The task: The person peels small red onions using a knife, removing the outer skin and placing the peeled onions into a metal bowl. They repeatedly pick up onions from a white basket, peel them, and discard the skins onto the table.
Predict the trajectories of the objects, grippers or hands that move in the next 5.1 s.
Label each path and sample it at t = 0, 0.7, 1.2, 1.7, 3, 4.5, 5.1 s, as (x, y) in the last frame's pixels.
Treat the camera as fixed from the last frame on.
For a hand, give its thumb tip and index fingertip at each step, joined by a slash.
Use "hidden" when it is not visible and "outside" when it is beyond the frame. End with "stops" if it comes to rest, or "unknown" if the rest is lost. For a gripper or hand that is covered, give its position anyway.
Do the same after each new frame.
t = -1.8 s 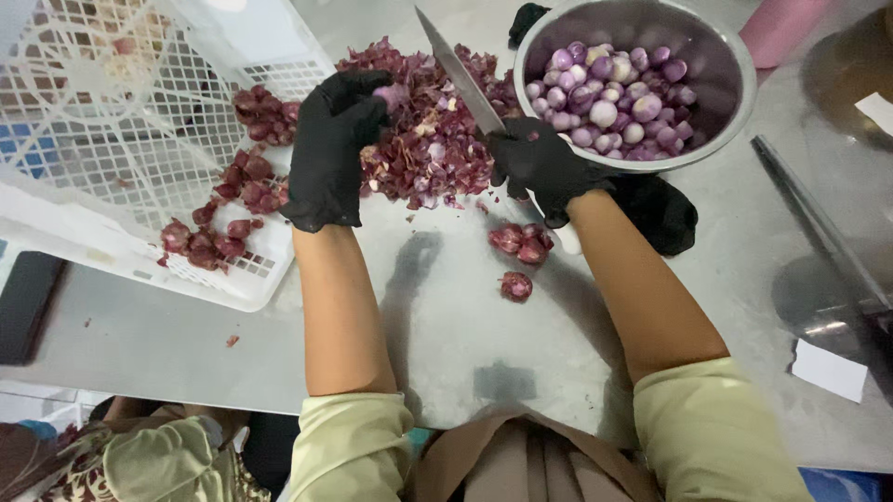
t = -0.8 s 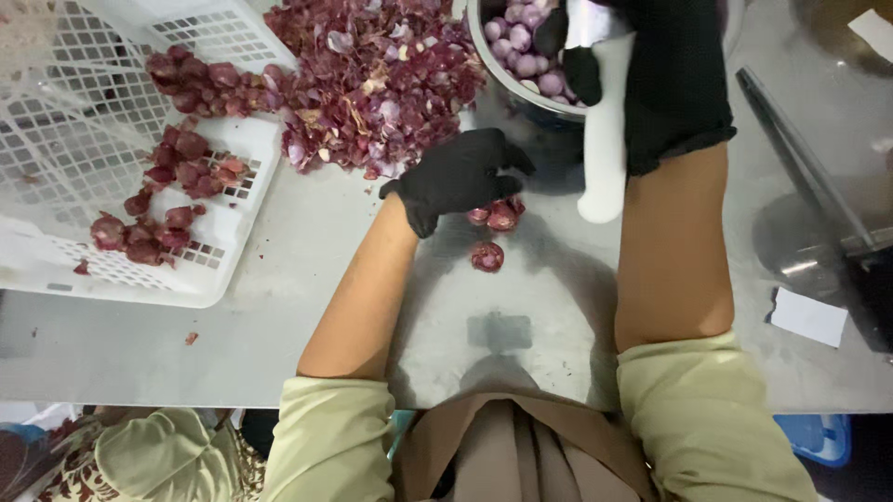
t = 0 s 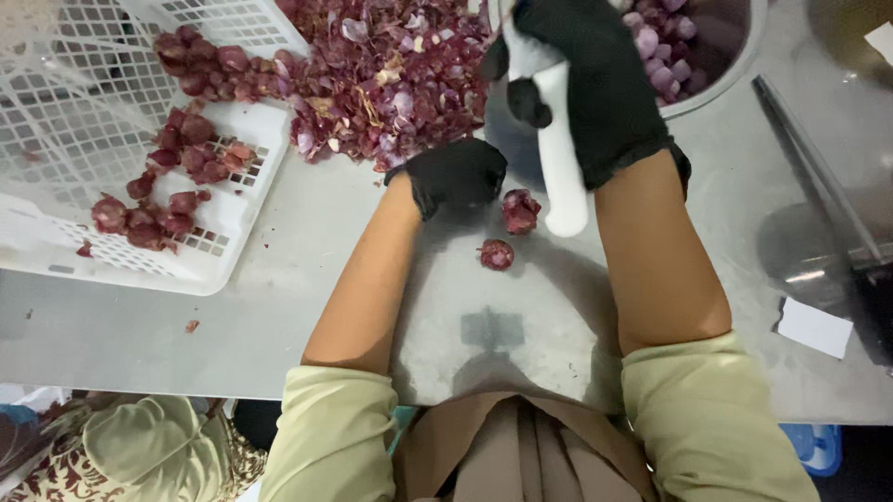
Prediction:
large knife with white handle: (522, 42) (458, 19) (458, 3) (426, 37) outside (430, 26) (431, 19)
small red onion: (468, 145) (427, 40) (425, 28) (412, 11) (449, 44) (415, 48) (426, 69)
left hand: (489, 195)/(494, 184) (418, 37)/(418, 33) (419, 35)/outside (415, 28)/outside (465, 59)/(457, 23) (414, 60)/(413, 40) (413, 70)/(426, 37)
right hand: (519, 26)/(499, 25) (433, 73)/(432, 13) (453, 58)/(447, 16) (447, 66)/(444, 14) (474, 27)/(461, 22) (446, 54)/(436, 73) (448, 52)/(440, 71)

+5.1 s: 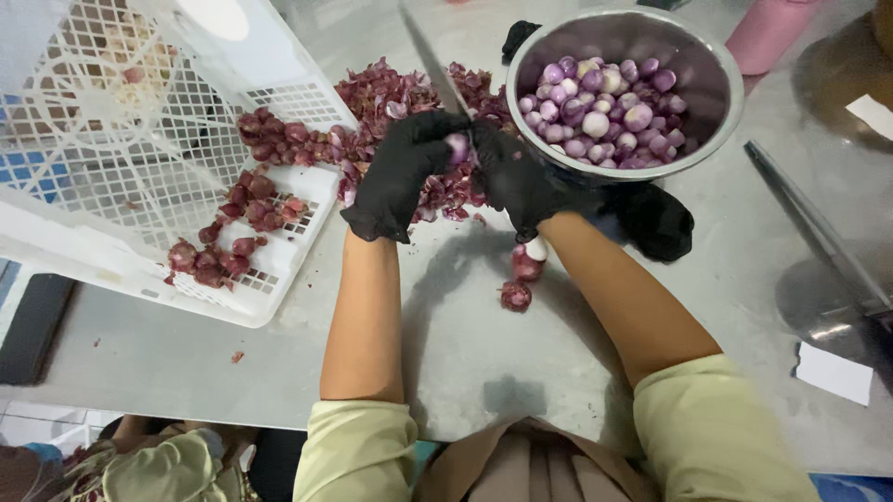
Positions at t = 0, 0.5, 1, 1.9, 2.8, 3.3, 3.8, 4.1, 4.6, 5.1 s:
large knife with white handle: (460, 112) (477, 123) (506, 113) (513, 109) (479, 117) (473, 111) (450, 129) (448, 123) (479, 117) (475, 152)
small red onion: (456, 146) (457, 126) (466, 135) (468, 141) (450, 125) (435, 120) hidden hidden hidden hidden
left hand: (445, 148)/(456, 124) (460, 136)/(463, 115) (462, 133)/(463, 125) (467, 147)/(471, 122) (443, 131)/(443, 106) (430, 121)/(430, 98) (440, 129)/(441, 111) (448, 132)/(454, 117) (444, 144)/(456, 124) (379, 113)/(386, 110)
right hand: (473, 135)/(466, 148) (482, 127)/(473, 139) (481, 128)/(488, 150) (495, 128)/(489, 135) (483, 137)/(476, 111) (479, 133)/(478, 92) (464, 150)/(458, 97) (471, 154)/(465, 97) (481, 140)/(485, 112) (474, 168)/(478, 166)

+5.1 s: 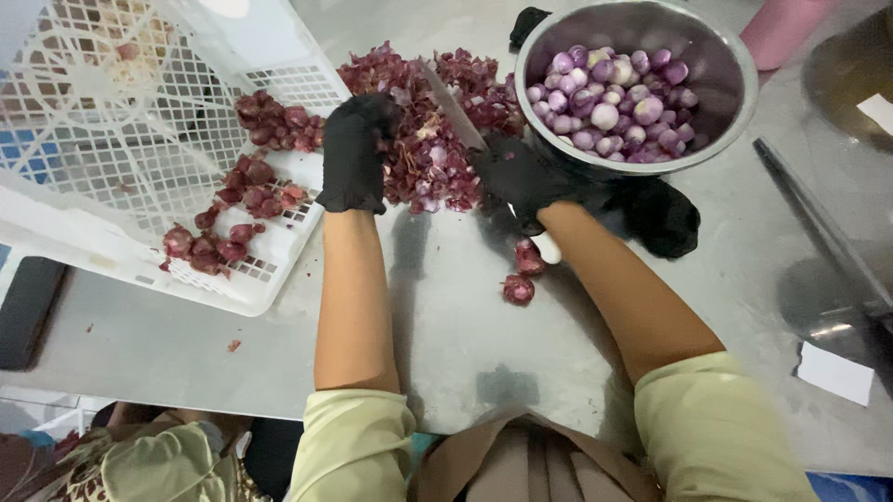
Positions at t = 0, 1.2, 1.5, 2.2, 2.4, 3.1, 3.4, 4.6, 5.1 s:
large knife with white handle: (476, 144) (475, 104) (475, 108) (487, 113) (496, 104) (499, 107) (504, 96) (479, 96) (468, 100)
small red onion: hidden (445, 96) (443, 100) (466, 105) (477, 110) (480, 116) (482, 118) (455, 103) (450, 101)
left hand: (377, 103)/(385, 100) (443, 107)/(438, 67) (444, 103)/(437, 79) (470, 114)/(471, 92) (480, 114)/(485, 100) (477, 113)/(486, 98) (490, 125)/(491, 90) (449, 113)/(446, 84) (453, 115)/(439, 79)
right hand: (474, 160)/(479, 158) (485, 124)/(483, 91) (483, 127)/(483, 85) (484, 121)/(480, 87) (485, 116)/(487, 95) (494, 116)/(491, 100) (501, 110)/(495, 98) (494, 124)/(489, 103) (486, 119)/(481, 95)

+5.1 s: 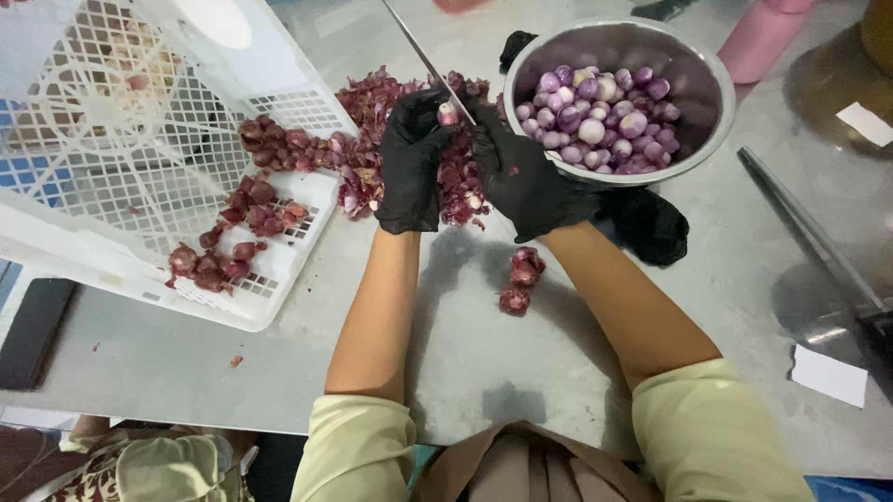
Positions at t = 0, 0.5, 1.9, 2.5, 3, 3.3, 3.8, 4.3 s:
large knife with white handle: (465, 113) (479, 107) (472, 109) (473, 111) (512, 107) (519, 104) (497, 114) (464, 118)
small red onion: (448, 114) (450, 113) (450, 112) (449, 112) (465, 127) (457, 125) (428, 110) (443, 117)
left hand: (451, 128)/(437, 94) (445, 120)/(441, 91) (452, 128)/(444, 102) (450, 131)/(439, 98) (461, 144)/(459, 108) (442, 125)/(451, 101) (428, 121)/(427, 93) (439, 129)/(428, 94)
right hand: (483, 131)/(477, 108) (488, 127)/(484, 109) (485, 127)/(477, 109) (485, 130)/(479, 107) (488, 125)/(489, 134) (493, 126)/(494, 131) (476, 136)/(479, 145) (488, 137)/(472, 110)

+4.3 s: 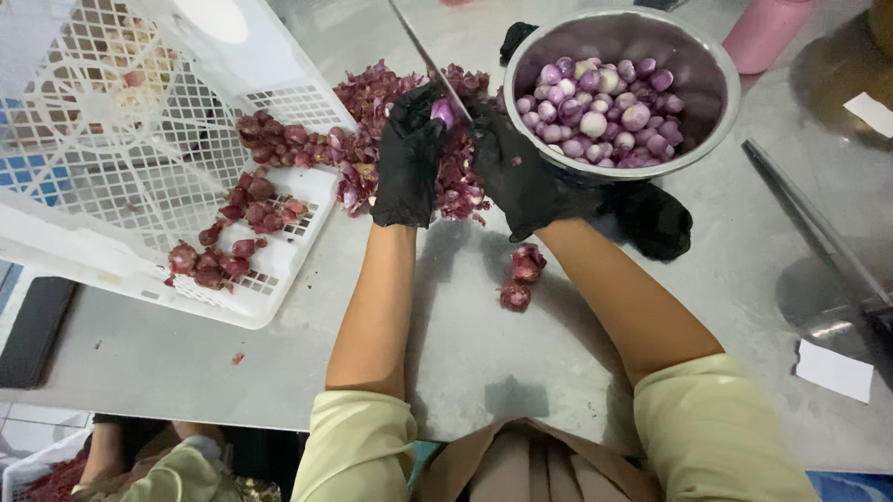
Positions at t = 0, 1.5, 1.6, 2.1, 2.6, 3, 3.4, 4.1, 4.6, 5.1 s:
large knife with white handle: (463, 114) (455, 123) (453, 121) (455, 116) (459, 120) (455, 122) (478, 103) (482, 103) (467, 111) (464, 111)
small red onion: (442, 113) (444, 116) (444, 116) (445, 120) (440, 123) (443, 126) (456, 130) (442, 121) stops
left hand: (438, 125)/(428, 90) (442, 121)/(437, 97) (443, 123)/(441, 99) (439, 120)/(443, 97) (436, 128)/(452, 121) (434, 108)/(450, 106) (453, 136)/(455, 97) (438, 130)/(438, 93) (449, 131)/(440, 103) (451, 130)/(438, 106)

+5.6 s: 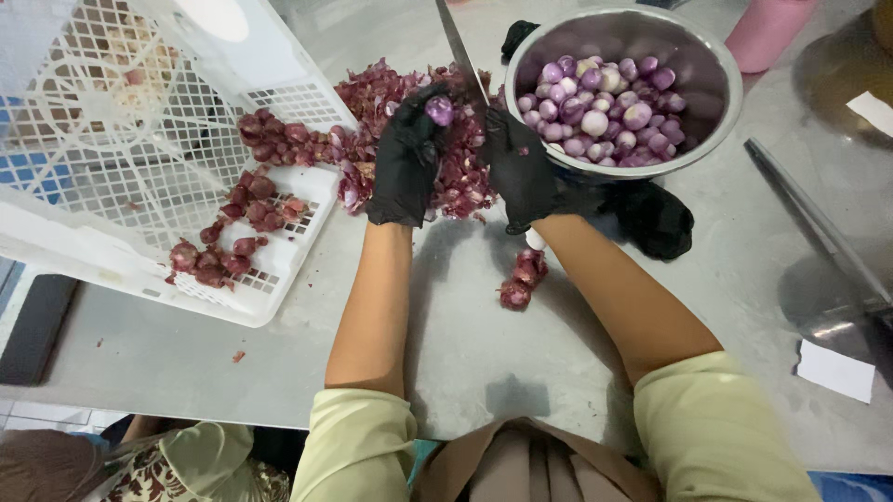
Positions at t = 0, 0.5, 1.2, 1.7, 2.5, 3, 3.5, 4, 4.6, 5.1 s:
large knife with white handle: (479, 102) (472, 143) (474, 176) (524, 209) (492, 308) (493, 317) (493, 299) (507, 267) (541, 262) (519, 262)
small red onion: (440, 110) (358, 104) hidden hidden hidden hidden hidden hidden hidden hidden
small round red onion: (515, 294) (515, 294) (515, 294) (513, 285) (483, 288) (484, 304) (495, 300) (507, 295) stops
left hand: (430, 115)/(436, 88) (353, 98)/(358, 81) (463, 107)/(460, 72) (520, 292)/(512, 269) (480, 304)/(473, 275) (478, 302)/(485, 311) (503, 306)/(499, 289) (501, 302)/(507, 280) (503, 308)/(509, 285) (498, 306)/(500, 283)
right hand: (484, 133)/(484, 114) (483, 146)/(482, 137) (476, 182)/(478, 176) (527, 221)/(524, 216) (519, 334)/(501, 271) (518, 347)/(502, 281) (511, 327)/(511, 276) (523, 302)/(517, 279) (559, 256)/(532, 287) (534, 285)/(540, 274)

